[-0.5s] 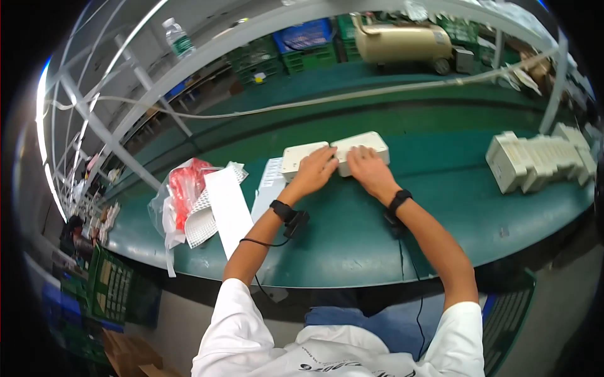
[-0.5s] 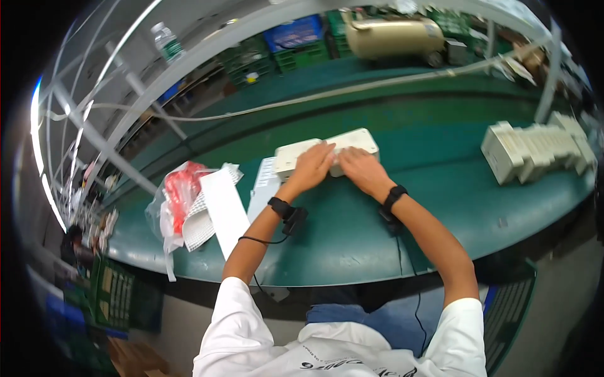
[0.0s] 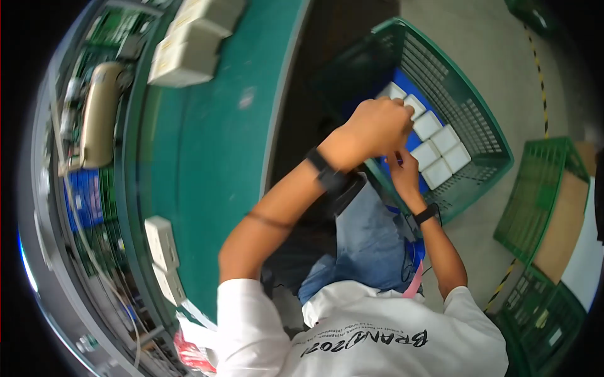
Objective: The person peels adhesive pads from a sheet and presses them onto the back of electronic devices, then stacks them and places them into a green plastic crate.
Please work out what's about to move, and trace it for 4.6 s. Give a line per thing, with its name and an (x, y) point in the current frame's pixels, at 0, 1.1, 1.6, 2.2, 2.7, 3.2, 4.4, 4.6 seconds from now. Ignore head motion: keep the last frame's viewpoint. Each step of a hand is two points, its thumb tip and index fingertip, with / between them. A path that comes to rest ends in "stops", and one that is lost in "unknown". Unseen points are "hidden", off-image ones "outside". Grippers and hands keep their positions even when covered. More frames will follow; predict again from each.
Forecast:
white electronic device: (393, 93) (385, 102) (393, 137) (204, 274) (210, 265) (190, 293) hidden hidden
white electronic device: (414, 107) (402, 110) (336, 123) (166, 186) (156, 204) (152, 197) stops
white electronic device: (427, 125) (427, 125) hidden hidden hidden hidden (412, 134) (403, 123)
left hand: (402, 124)/(397, 118) (393, 112)/(379, 103) (394, 171)/(367, 141) (218, 300)/(194, 296) (178, 292)/(170, 294) (181, 295)/(169, 296) (409, 133)/(401, 118) (403, 133)/(386, 118)
right hand: (388, 152)/(386, 148) (407, 123)/(415, 103) (432, 154)/(436, 145) (200, 162)/(164, 164) (175, 182)/(155, 190) (208, 308)/(191, 297) (421, 143)/(411, 128) (413, 146)/(407, 137)

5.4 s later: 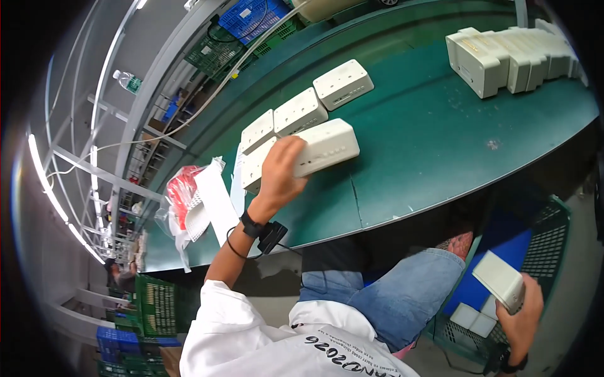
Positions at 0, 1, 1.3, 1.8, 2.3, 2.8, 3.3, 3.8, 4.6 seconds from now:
white electronic device: (323, 148) hidden hidden hidden hidden (305, 143) (305, 143) hidden hidden
white electronic device: (499, 280) (359, 110) stops
white electronic device: (496, 302) (496, 302) (488, 306) (486, 288) (451, 272) (269, 212) (261, 210) (291, 165) (287, 179)
white electronic device: (464, 316) (464, 316) (464, 316) (458, 316) (452, 315) (495, 285) (306, 201) hidden hidden
left hand: (307, 171)/(297, 142) (430, 265)/(446, 260) (485, 257)/(498, 244) (494, 280)/(509, 259) (439, 284)/(440, 247) (255, 235)/(239, 211) (262, 233)/(253, 211) (283, 199)/(274, 176) (273, 220)/(270, 188)
right hand: (503, 301)/(520, 273) (496, 270)/(503, 257) (487, 304)/(491, 296) (489, 299)/(494, 285) (449, 311)/(452, 306) (491, 299)/(504, 279) (313, 212)/(299, 195) (491, 282)/(496, 269) (472, 330)/(477, 327)

